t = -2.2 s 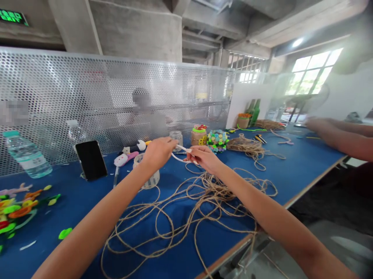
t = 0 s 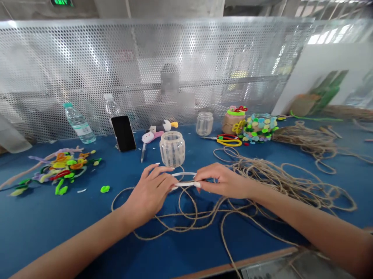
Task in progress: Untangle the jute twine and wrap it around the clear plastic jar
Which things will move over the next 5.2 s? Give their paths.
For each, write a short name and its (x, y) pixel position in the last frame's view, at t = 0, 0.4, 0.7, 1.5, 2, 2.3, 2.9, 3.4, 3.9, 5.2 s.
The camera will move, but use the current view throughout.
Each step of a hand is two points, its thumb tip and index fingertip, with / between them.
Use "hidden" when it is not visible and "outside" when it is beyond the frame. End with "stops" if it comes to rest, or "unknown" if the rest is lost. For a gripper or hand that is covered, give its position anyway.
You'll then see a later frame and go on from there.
thin white tape roll: (184, 179) (181, 180) (181, 185) (186, 195) (186, 183) (186, 184) (185, 193) (185, 191) (184, 178) (189, 181)
left hand: (176, 188)/(180, 185) (170, 185)/(177, 188) (181, 195)/(182, 198) (184, 199)/(187, 196) (177, 190)/(191, 186) (171, 182)/(182, 179) (181, 190)/(190, 191) (180, 187)/(186, 192) (173, 180)/(178, 175) (175, 189)/(182, 177)
right hand: (196, 188)/(200, 196) (196, 191)/(203, 199) (195, 198)/(202, 206) (194, 199)/(205, 208) (193, 199)/(201, 210) (195, 194)/(197, 202) (190, 194)/(190, 206) (191, 197)/(191, 203) (196, 187)/(191, 190) (197, 194)/(187, 196)

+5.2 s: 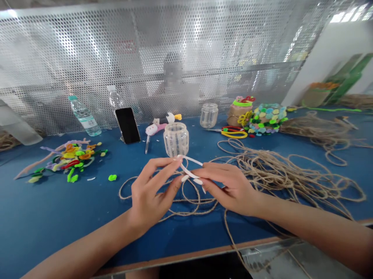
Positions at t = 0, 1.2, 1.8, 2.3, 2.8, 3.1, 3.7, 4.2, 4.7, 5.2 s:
thin white tape roll: (193, 167) (188, 168) (187, 181) (206, 150) (252, 124) (248, 121) (211, 134) (207, 131) stops
left hand: (179, 175)/(186, 163) (177, 175)/(186, 170) (178, 176)/(186, 176) (208, 136)/(199, 136) (234, 104)/(229, 99) (223, 98)/(217, 98) (172, 137)/(170, 139) (168, 137)/(168, 139) (167, 137)/(168, 140) (159, 134)/(156, 134)
right hand: (201, 180)/(191, 182) (200, 180)/(189, 184) (202, 167)/(194, 171) (224, 145)/(217, 150) (240, 123)/(226, 134) (233, 136)/(227, 141) (209, 141)/(208, 145) (205, 134)/(204, 138) stops

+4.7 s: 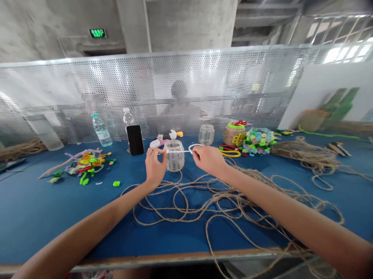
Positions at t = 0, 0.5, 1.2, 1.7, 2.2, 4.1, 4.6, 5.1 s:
thin white tape roll: (197, 150) (198, 149) (200, 145) (190, 144) (191, 147) (195, 155) (196, 154) (197, 148)
left hand: (165, 152)/(165, 154) (158, 149)/(156, 149) (167, 149)/(172, 154) (173, 144)/(173, 150) (172, 150)/(174, 156) (170, 148)/(171, 153) (168, 151)/(174, 150) (168, 151)/(169, 154)
right hand: (194, 152)/(195, 155) (195, 152)/(196, 154) (195, 151)/(196, 153) (190, 147)/(191, 152) (191, 150)/(193, 155) (193, 165)/(191, 165) (193, 162)/(193, 165) (194, 153)/(198, 159)

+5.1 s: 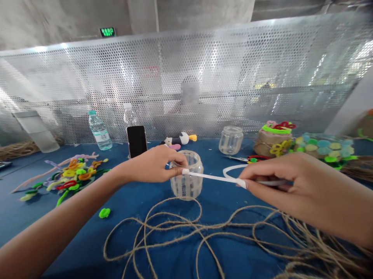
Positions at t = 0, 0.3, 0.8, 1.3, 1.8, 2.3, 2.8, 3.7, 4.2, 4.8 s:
thin white tape roll: (245, 174) (245, 173) (234, 168) (227, 163) (225, 162) (227, 165) (233, 158) (226, 170) (226, 160) (225, 156)
left hand: (184, 170)/(186, 176) (186, 173)/(180, 176) (193, 175)/(175, 175) (189, 171)/(190, 177) (198, 169)/(185, 176) (191, 170)/(188, 179) (194, 177)/(188, 177) (190, 165)/(188, 171) (184, 163)/(185, 170) (193, 165)/(190, 170)
right hand: (241, 183)/(250, 196) (240, 180)/(249, 191) (230, 172)/(234, 183) (224, 169)/(224, 178) (221, 168)/(218, 175) (229, 169)/(233, 180) (229, 167)/(230, 175) (223, 172)/(222, 178) (222, 164)/(225, 168) (219, 162)/(219, 164)

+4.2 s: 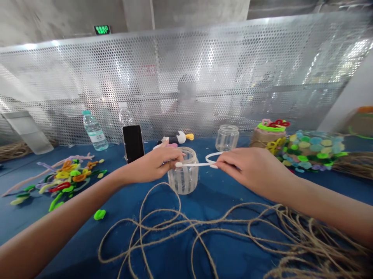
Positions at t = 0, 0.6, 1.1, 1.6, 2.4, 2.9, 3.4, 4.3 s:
thin white tape roll: (220, 159) (220, 155) (217, 167) (219, 159) (218, 159) (221, 155) (225, 151) (226, 150)
left hand: (179, 162)/(181, 170) (188, 164)/(186, 169) (176, 162)/(181, 168) (182, 161)/(189, 164) (182, 161)/(186, 167) (185, 162)/(177, 170) (177, 160)/(179, 168) (185, 160)/(184, 164)
right hand: (217, 162)/(220, 167) (214, 161)/(215, 163) (219, 169)/(217, 177) (221, 163)/(216, 167) (223, 163)/(220, 170) (225, 161)/(226, 169) (227, 162)/(233, 175) (225, 162)/(229, 173)

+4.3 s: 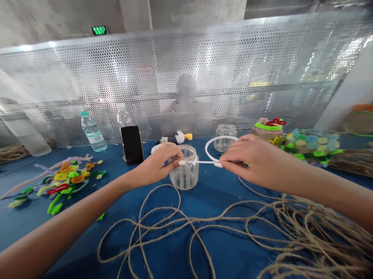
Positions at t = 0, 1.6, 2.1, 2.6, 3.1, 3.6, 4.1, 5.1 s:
thin white tape roll: (223, 150) (218, 156) (225, 163) (223, 161) (227, 157) (229, 158) (235, 153) (238, 148)
clear plastic jar with tape strips: (184, 168) (188, 174) (190, 177) (190, 178) (193, 177) (198, 173) (199, 174) (205, 174)
left hand: (183, 160)/(182, 164) (185, 164)/(194, 164) (187, 171)/(189, 177) (184, 167)/(189, 175) (197, 169)/(198, 173) (204, 167)/(204, 167) (196, 163)/(198, 170) (196, 166)/(199, 173)

